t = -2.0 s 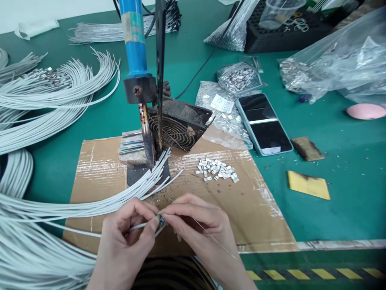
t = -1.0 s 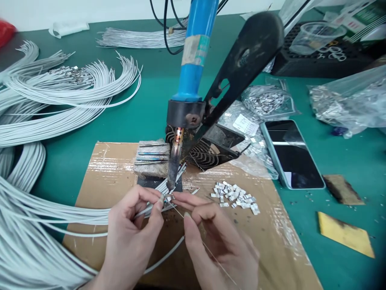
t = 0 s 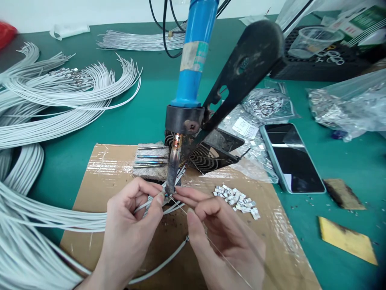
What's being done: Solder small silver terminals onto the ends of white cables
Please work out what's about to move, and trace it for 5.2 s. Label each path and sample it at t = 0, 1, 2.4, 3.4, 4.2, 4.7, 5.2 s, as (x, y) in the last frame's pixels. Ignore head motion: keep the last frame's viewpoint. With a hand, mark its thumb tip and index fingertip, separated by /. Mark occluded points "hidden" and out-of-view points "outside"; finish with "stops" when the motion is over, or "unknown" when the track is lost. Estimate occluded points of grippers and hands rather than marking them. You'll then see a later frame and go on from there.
right hand: (189, 208)/(192, 227) (189, 209)/(192, 228) (186, 208)/(189, 226) (183, 210)/(187, 226) (183, 207)/(185, 223) stops

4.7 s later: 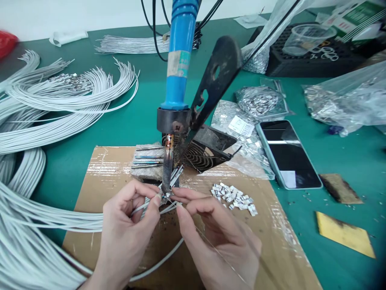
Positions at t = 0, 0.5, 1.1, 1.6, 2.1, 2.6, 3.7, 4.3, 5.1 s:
thin solder wire: (209, 242) (210, 243) (209, 243) (209, 245) (208, 243) (220, 249) outside (326, 280) (293, 274)
white cable: (138, 209) (139, 210) (139, 210) (139, 210) (139, 209) (141, 217) (146, 271) hidden hidden
small silver terminal: (167, 197) (168, 197) (168, 197) (168, 197) (167, 196) (171, 199) (172, 259) hidden hidden
left hand: (162, 196)/(159, 203) (163, 198)/(159, 204) (163, 198)/(160, 204) (161, 199)/(160, 205) (158, 198)/(159, 204) (163, 201)/(160, 209) (134, 264)/(137, 276) (114, 256)/(117, 249) outside
right hand: (179, 205)/(180, 219) (179, 204)/(180, 219) (178, 204)/(179, 218) (177, 204)/(177, 217) (176, 203)/(177, 216) (191, 197)/(184, 204) (176, 249)/(178, 272) (303, 216)/(248, 202) (231, 215)/(227, 207)

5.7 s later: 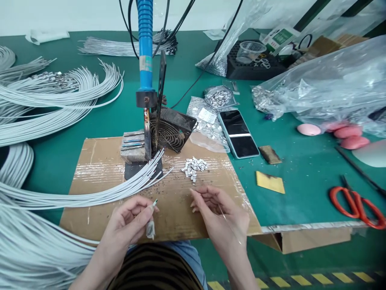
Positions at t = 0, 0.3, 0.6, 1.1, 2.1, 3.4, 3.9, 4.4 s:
thin solder wire: (227, 221) (212, 229) (202, 234) (200, 224) (192, 236) (196, 222) (193, 232) (200, 211)
white cable: (138, 217) (137, 219) (137, 221) (141, 225) (138, 224) (138, 219) stops
small silver terminal: (191, 190) (174, 200) (158, 209) (163, 225) (158, 212) (159, 211) (162, 209) (167, 203)
left hand: (158, 203)/(158, 213) (157, 204)/(157, 213) (157, 206)/(155, 219) (160, 215)/(154, 228) (163, 208)/(153, 216) (164, 203)/(153, 215) (166, 206)/(154, 216) (164, 208)/(155, 212)
right hand: (193, 190)/(193, 190) (175, 201)/(171, 201) (161, 209)/(153, 205) (153, 225)/(156, 227) (163, 215)/(151, 216) (160, 207)/(157, 212) (170, 214)/(157, 214) (168, 197)/(168, 201)

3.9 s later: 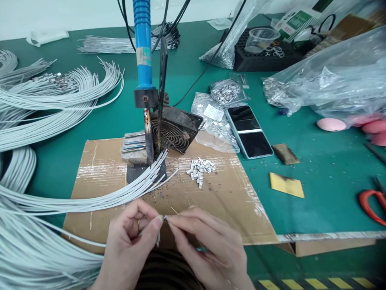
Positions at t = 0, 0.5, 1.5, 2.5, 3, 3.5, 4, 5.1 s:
thin solder wire: (201, 246) (209, 223) (207, 221) (191, 201) (187, 207) (188, 193) stops
white cable: (142, 231) (141, 228) (143, 222) (140, 212) (133, 192) (133, 183) stops
small silver terminal: (165, 217) (171, 212) (168, 210) (166, 200) (156, 178) (154, 170) stops
left hand: (170, 215)/(158, 225) (167, 217)/(159, 222) (167, 214)/(162, 214) (162, 204)/(155, 208) (152, 181)/(148, 187) (152, 173)/(148, 177) (152, 169)/(147, 173) (150, 170)/(146, 174)
right hand: (175, 223)/(160, 225) (172, 205)/(172, 210) (169, 206)/(165, 204) (193, 196)/(178, 185) (170, 186)/(172, 199) (169, 177)/(173, 188) (169, 172)/(173, 185) (168, 174)/(171, 186)

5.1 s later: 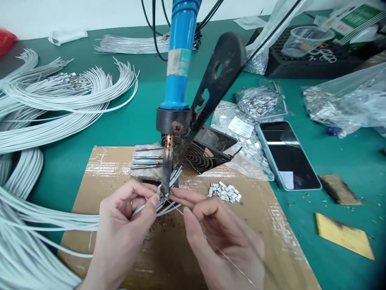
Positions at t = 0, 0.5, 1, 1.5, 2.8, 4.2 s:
right hand: (185, 208)/(189, 230) (185, 206)/(189, 230) (184, 207)/(188, 229) (183, 206)/(187, 229) (181, 206)/(186, 228) (180, 207)/(182, 223)

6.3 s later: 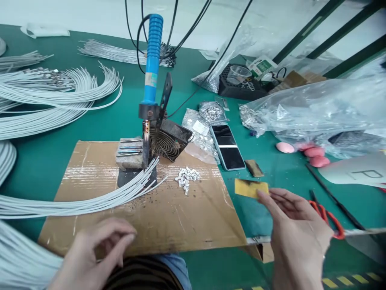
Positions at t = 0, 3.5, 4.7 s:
yellow sponge pad: (251, 189) (243, 191) (243, 191)
thin solder wire: (315, 236) (212, 220) (180, 224)
white cable: hidden (126, 235) (121, 225)
small silver terminal: hidden (182, 191) (146, 208)
right hand: (253, 185)/(265, 189) (183, 193)/(181, 191) (148, 205)/(146, 205)

